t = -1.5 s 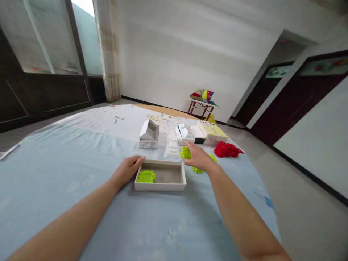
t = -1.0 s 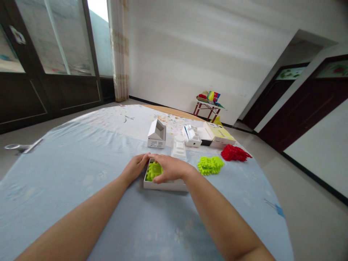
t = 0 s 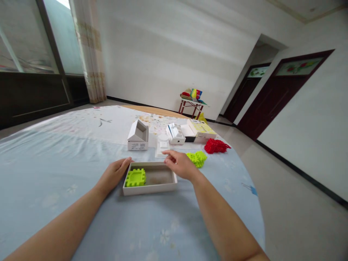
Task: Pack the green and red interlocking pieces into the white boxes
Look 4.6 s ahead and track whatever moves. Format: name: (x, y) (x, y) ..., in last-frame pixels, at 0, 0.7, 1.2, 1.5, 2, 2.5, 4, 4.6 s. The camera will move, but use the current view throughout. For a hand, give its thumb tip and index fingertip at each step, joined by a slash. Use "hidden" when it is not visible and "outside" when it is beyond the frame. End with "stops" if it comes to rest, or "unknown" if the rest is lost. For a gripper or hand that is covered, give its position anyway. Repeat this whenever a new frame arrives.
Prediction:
bunch of green window tiles: hidden (191, 159) (190, 159) (189, 160) (184, 174) (184, 179) (153, 180) (153, 180)
right hand: (167, 162)/(161, 154) (191, 166)/(190, 149) (192, 165)/(185, 152) (188, 164)/(184, 149) (186, 184)/(177, 165) (187, 190)/(179, 168) (160, 176)/(152, 167) (172, 165)/(167, 161)

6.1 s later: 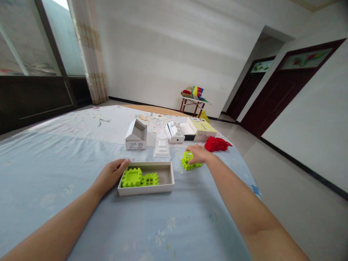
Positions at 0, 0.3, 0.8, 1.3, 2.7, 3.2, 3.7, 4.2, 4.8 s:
green open-frame and window tiles: (188, 157) (188, 158) (187, 162) (187, 163) (150, 177) stops
right hand: (190, 164)/(186, 152) (189, 165)/(185, 153) (190, 170)/(184, 156) (191, 170)/(183, 157) (157, 179)/(152, 165) (160, 178)/(151, 166) (177, 166)/(170, 156) (190, 170)/(181, 162) (179, 169)/(177, 156)

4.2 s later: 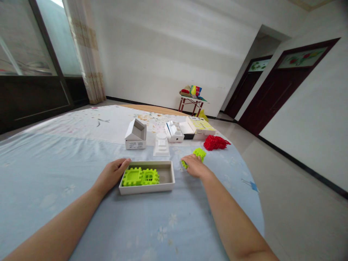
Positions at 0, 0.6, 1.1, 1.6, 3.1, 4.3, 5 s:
green open-frame tile: (185, 164) (179, 162) (150, 174) (150, 175) (154, 176) stops
right hand: (190, 168)/(181, 161) (179, 167)/(177, 155) (152, 186)/(148, 166) (158, 174)/(156, 164) (193, 158)/(196, 148) (196, 166)/(191, 151) (194, 166)/(191, 152)

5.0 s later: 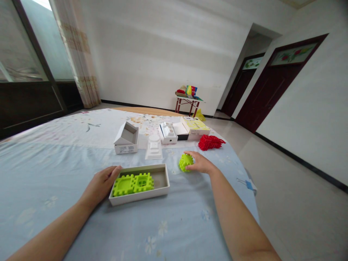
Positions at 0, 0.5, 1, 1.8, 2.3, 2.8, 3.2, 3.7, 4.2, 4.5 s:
bunch of green textured tiles: (186, 161) (168, 167) (161, 175) (161, 177) (161, 178) (164, 177) (161, 175) (160, 178) (160, 183) (160, 183)
right hand: (187, 169)/(184, 153) (167, 180)/(163, 157) (160, 189)/(154, 167) (163, 187)/(157, 169) (166, 186)/(160, 167) (173, 180)/(164, 165) (166, 178)/(160, 161) (166, 184)/(161, 174) (163, 190)/(160, 179) (165, 189)/(160, 177)

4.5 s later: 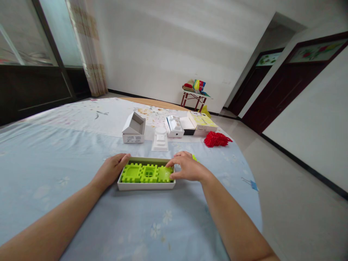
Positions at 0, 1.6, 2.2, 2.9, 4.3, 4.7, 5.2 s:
right hand: (170, 180)/(167, 168) (196, 168)/(191, 154) (192, 172)/(187, 156) (193, 176)/(193, 158) (194, 167)/(195, 154) (192, 174)/(190, 158) (187, 169)/(186, 151)

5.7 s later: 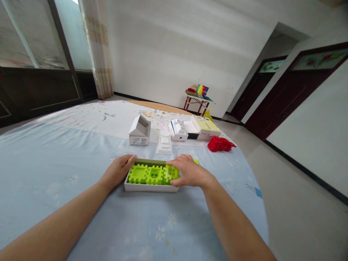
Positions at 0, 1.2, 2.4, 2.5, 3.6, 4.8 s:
green toothed interlocking tiles: (196, 162) (193, 163) (172, 159) (169, 162) (160, 166) (154, 164)
right hand: (173, 185)/(166, 165) (192, 169)/(192, 157) (175, 162)/(171, 154) (171, 166)/(167, 158) (163, 169)/(161, 170) (167, 149)/(169, 142)

